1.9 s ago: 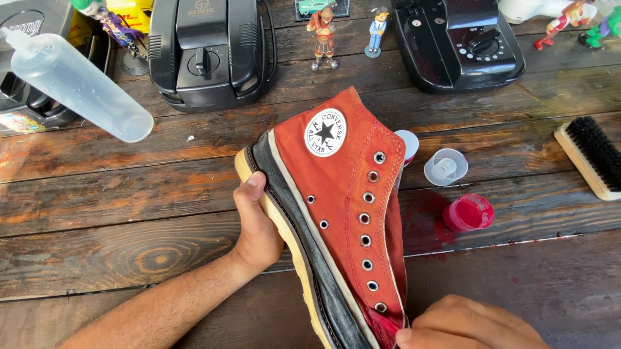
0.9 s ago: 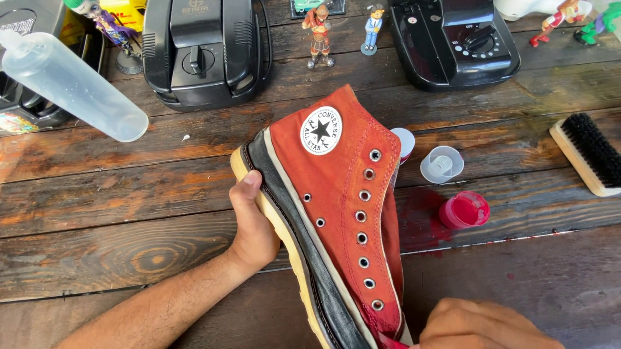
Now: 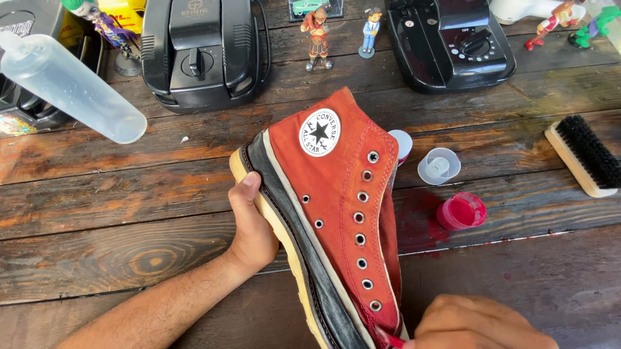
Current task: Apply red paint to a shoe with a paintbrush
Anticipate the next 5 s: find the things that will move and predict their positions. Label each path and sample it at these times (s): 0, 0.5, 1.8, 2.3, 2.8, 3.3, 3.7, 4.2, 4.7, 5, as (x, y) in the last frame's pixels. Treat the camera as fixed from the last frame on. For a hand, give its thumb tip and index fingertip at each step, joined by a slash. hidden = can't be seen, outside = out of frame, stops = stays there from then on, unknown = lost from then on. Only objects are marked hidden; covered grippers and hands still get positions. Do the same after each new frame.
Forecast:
orange-handled paintbrush: (394, 340) (613, 227) (403, 320) (397, 316) outside outside (414, 307) (388, 319) outside outside
left hand: (251, 175)/(282, 159) (255, 174)/(286, 159) (255, 172)/(270, 156) (254, 173)/(270, 156) (255, 173)/(270, 156) (256, 172)/(270, 155) (256, 173)/(270, 158) (254, 174)/(270, 156) (255, 174)/(270, 148) (255, 175)/(270, 148)
right hand: (425, 347)/outside (499, 222)/(493, 217) outside/(412, 328) (411, 343)/(408, 329) (415, 308)/(408, 315) (430, 319)/(416, 310) (434, 321)/(423, 321) (408, 319)/(396, 326) (401, 319)/(391, 314) (398, 316)/(391, 317)

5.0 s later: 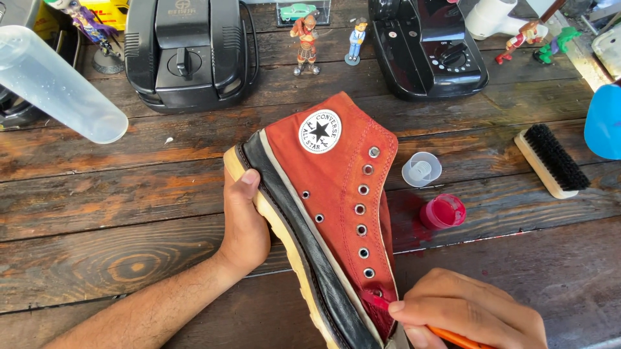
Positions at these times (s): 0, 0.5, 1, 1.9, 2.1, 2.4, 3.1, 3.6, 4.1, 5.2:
red Converse high-top sneaker: (327, 221) (328, 221) (326, 220) (313, 231) (309, 232) (308, 238) (317, 244) (322, 236) (325, 259) (309, 200)
orange-handled paintbrush: (456, 338) (451, 339) (452, 340) (577, 253) (587, 209) (604, 203) (543, 203) (539, 209) (573, 210) outside
left hand: (248, 174)/(263, 148) (248, 174)/(263, 150) (247, 174)/(262, 150) (232, 165)/(267, 149) (228, 149)/(283, 149) (231, 148)/(287, 149) (229, 149)/(276, 152) (229, 159)/(262, 136) (117, 231)/(178, 92) (179, 155)/(202, 121)
right hand: (394, 308)/(387, 309) (392, 319)/(389, 315) (400, 321)/(398, 318) (553, 249)/(551, 239) (528, 205)/(525, 207) (488, 209)/(488, 211) (481, 209)/(481, 211) (490, 202)/(481, 198) (507, 206)/(496, 205) (431, 321)/(421, 309)

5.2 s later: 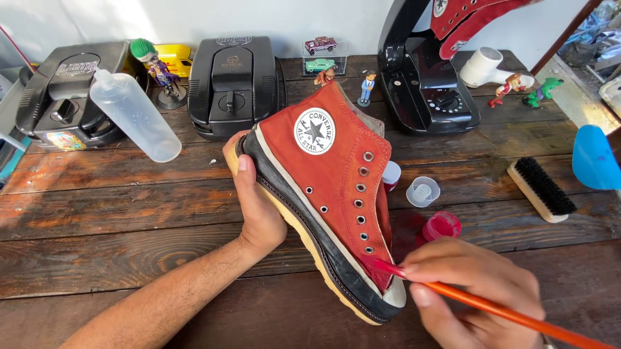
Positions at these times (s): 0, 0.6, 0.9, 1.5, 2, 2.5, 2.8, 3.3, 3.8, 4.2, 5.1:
orange-handled paintbrush: (490, 306) (447, 302) (451, 300) (464, 306) (461, 308) (451, 303) (457, 303) (459, 309) (469, 312) (477, 316) (494, 311)
left hand: (243, 160)/(256, 140) (246, 160)/(259, 137) (248, 161)/(261, 135) (254, 163)/(271, 136) (257, 164)/(272, 135) (256, 167)/(265, 133) (256, 166)/(265, 133) (258, 166)/(269, 133) stops
right hand: (414, 278)/(407, 271) (390, 271)/(381, 255) (396, 271)/(388, 258) (412, 279)/(400, 269) (416, 273)/(403, 262) (403, 273)/(386, 258) (417, 271)/(400, 257) (416, 280)/(398, 271) (425, 288)/(418, 286) (429, 294)/(421, 291) (441, 284)/(429, 286)

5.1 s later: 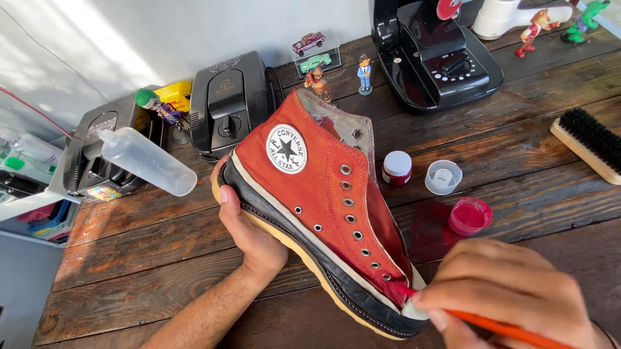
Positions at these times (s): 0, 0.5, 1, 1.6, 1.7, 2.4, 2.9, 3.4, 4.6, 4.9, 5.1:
red Converse high-top sneaker: (317, 207) (331, 220) (316, 253) (315, 282) (320, 282) outside (341, 277) (322, 271) (300, 276) (320, 316) (355, 326)
orange-handled paintbrush: (495, 326) (536, 256) (571, 243) (560, 235) (569, 232) outside outside (616, 258) (570, 179) (563, 177) (569, 172)
left hand: (222, 191)/(239, 159) (236, 163)/(275, 153) (255, 286)/(256, 226) outside/(237, 325) outside/(224, 318) outside (325, 289)/(335, 274) (333, 274)/(346, 273) (304, 244)/(288, 263) (314, 283)/(295, 303) (344, 311)/(329, 327)
right hand: (427, 297)/(416, 300) (487, 255)/(487, 238) (528, 242)/(546, 234) (516, 231)/(536, 227) (519, 227)/(541, 224) (528, 235)/(554, 236) (555, 247)/(577, 246) (560, 257)/(551, 238) (531, 190)/(525, 189) (535, 183)/(526, 182) (534, 181)/(527, 183)

